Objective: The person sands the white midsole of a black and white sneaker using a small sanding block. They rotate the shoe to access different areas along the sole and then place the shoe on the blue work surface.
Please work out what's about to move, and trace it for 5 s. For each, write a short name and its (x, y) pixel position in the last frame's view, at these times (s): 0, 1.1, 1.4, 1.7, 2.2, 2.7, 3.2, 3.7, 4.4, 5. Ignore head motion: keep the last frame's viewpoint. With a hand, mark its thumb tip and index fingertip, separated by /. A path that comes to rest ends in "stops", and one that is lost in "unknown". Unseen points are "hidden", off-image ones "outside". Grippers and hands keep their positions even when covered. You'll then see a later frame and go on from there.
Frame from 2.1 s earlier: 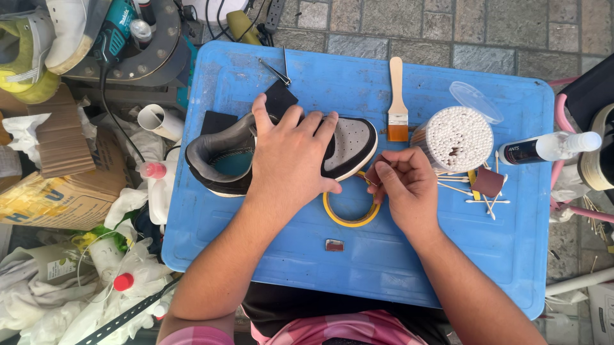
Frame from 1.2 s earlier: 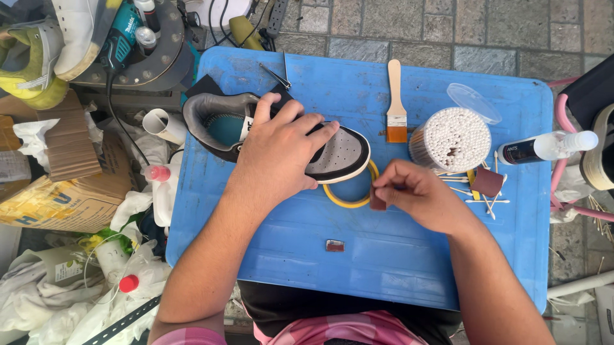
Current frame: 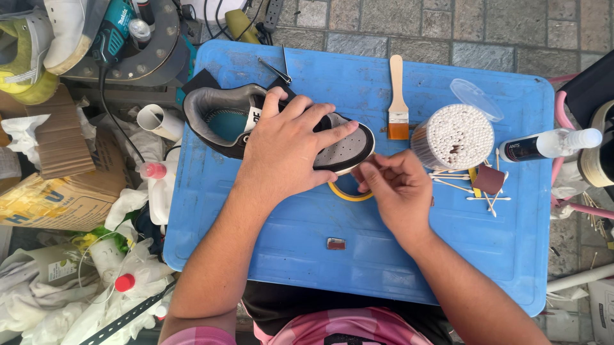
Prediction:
small reddish-brown sanding block: (362, 170) (376, 158) (367, 166) (364, 168) (365, 166) (369, 162) (369, 165) (376, 160) (359, 172) (363, 166)
left hand: (329, 179)/(355, 126) (342, 183)/(354, 124) (342, 183)/(355, 126) (340, 186)/(354, 126) (339, 186)/(352, 125) (339, 188)/(353, 124) (338, 186)/(352, 124) (326, 188)/(353, 121) (329, 186)/(355, 121) (328, 183)/(357, 117)
right hand: (369, 166)/(377, 162) (378, 160)/(383, 156) (376, 161)/(381, 156) (374, 161)/(379, 158) (373, 160)/(379, 157) (375, 158)/(382, 156) (379, 160)/(385, 157) (382, 158)/(390, 149) (369, 165)/(378, 162) (371, 161)/(378, 156)

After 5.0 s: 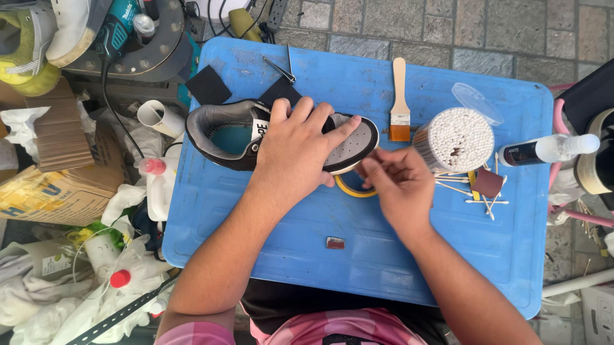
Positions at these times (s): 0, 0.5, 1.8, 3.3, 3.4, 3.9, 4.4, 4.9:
black and white sneaker: (282, 137) (278, 139) (278, 140) (279, 125) stops
left hand: (328, 183)/(359, 118) (326, 189)/(355, 122) (325, 186)/(356, 122) (315, 178)/(357, 134) stops

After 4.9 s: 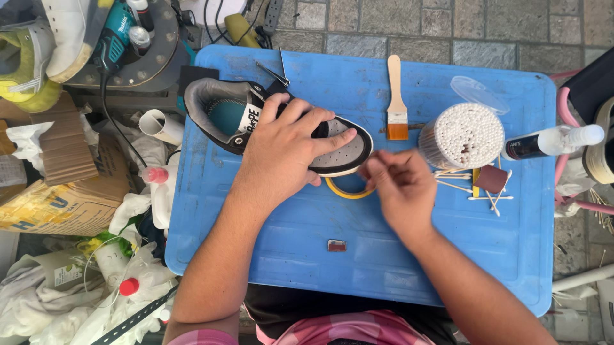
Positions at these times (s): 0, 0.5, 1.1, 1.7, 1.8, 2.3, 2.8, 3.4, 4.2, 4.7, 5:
small reddish-brown sanding block: (366, 169) (369, 166) (378, 162) (373, 162) (372, 164) (371, 166) (375, 163) (374, 164) (378, 155) (366, 170) (375, 164)
right hand: (375, 165)/(380, 160) (377, 164)/(383, 160) (385, 161)/(389, 145) (380, 158)/(384, 145) (381, 159)/(385, 147) (378, 160)/(382, 149) (383, 159)/(385, 146) (380, 162)/(385, 149) (382, 159)/(386, 147) (374, 170)/(383, 162) (383, 163)/(391, 153)

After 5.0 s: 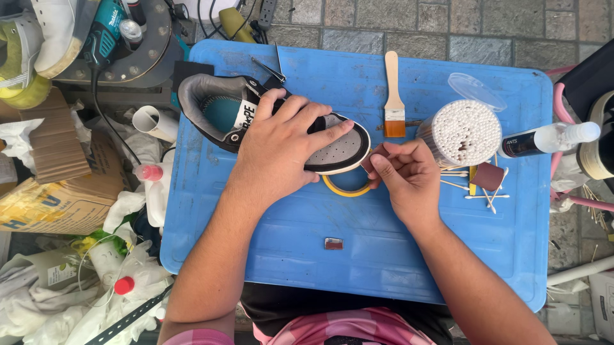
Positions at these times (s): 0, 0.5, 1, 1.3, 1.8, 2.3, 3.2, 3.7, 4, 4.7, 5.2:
small reddish-brown sanding block: (371, 161) (365, 165) (374, 157) (372, 158) (373, 149) (374, 137) (366, 135) (367, 133) (362, 135) (370, 128) (362, 137)
left hand: (315, 177)/(350, 125) (312, 179)/(354, 119) (301, 181)/(349, 125) (304, 194)/(344, 130) (310, 176)/(344, 117) (317, 169)/(343, 110) (319, 165)/(346, 111) stops
right hand: (379, 160)/(388, 150) (370, 165)/(381, 156) (379, 159)/(389, 149) (366, 174)/(379, 149) (366, 164)/(375, 152) (367, 148)/(378, 135) (364, 141)/(368, 130) (365, 141)/(368, 128) (358, 146)/(362, 134) (366, 136)/(370, 124) (361, 137)/(364, 126)

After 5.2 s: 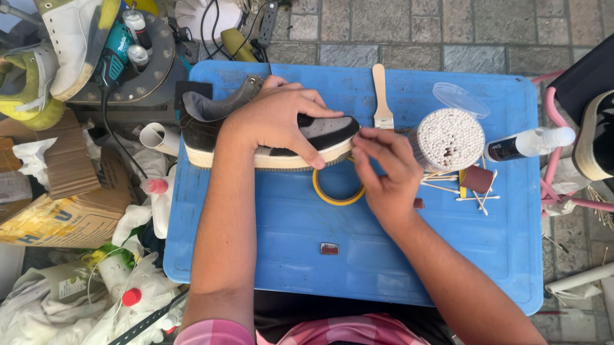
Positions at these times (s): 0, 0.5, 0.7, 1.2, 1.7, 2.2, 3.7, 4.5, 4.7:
small reddish-brown sanding block: (356, 146) (345, 150) (354, 142) (355, 137) (354, 115) (350, 119) (344, 123) (332, 136) (324, 140)
left hand: (317, 173)/(340, 120) (315, 175)/(341, 122) (318, 174)/(342, 121) (314, 174)/(325, 126) (303, 161)/(325, 104) (306, 161)/(325, 101) stops
right hand: (355, 146)/(357, 134) (342, 159)/(345, 146) (349, 151)/(352, 138) (351, 147)/(354, 133) (354, 122)/(355, 109) (346, 130)/(346, 114) (341, 137)/(341, 124) (332, 144)/(332, 134) (327, 145)/(327, 132)

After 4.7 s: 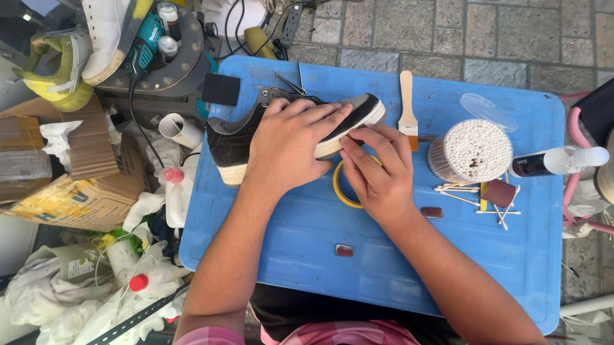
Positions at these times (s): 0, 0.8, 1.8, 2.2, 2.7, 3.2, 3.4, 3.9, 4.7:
black and white sneaker: (293, 135) (293, 135) (293, 135) (294, 135) (294, 139) (285, 121) (285, 127) (287, 140) (289, 144)
small reddish-brown sanding block: (345, 143) (370, 124) (358, 130) (346, 144) (389, 124) (382, 134) (387, 135) (397, 129) (388, 172)
left hand: (325, 158)/(350, 104) (328, 161)/(351, 104) (327, 160)/(350, 105) (329, 159)/(351, 103) (325, 171)/(356, 117) (310, 152)/(350, 114) (319, 168)/(349, 108) (362, 174)/(364, 99) (343, 209)/(361, 147)
right hand: (347, 148)/(349, 135) (366, 133)/(365, 121) (359, 140)/(361, 130) (347, 154)/(346, 142) (391, 130)/(392, 122) (373, 141)/(381, 127) (379, 141)/(387, 127) (389, 146)/(404, 121) (394, 169)/(389, 157)

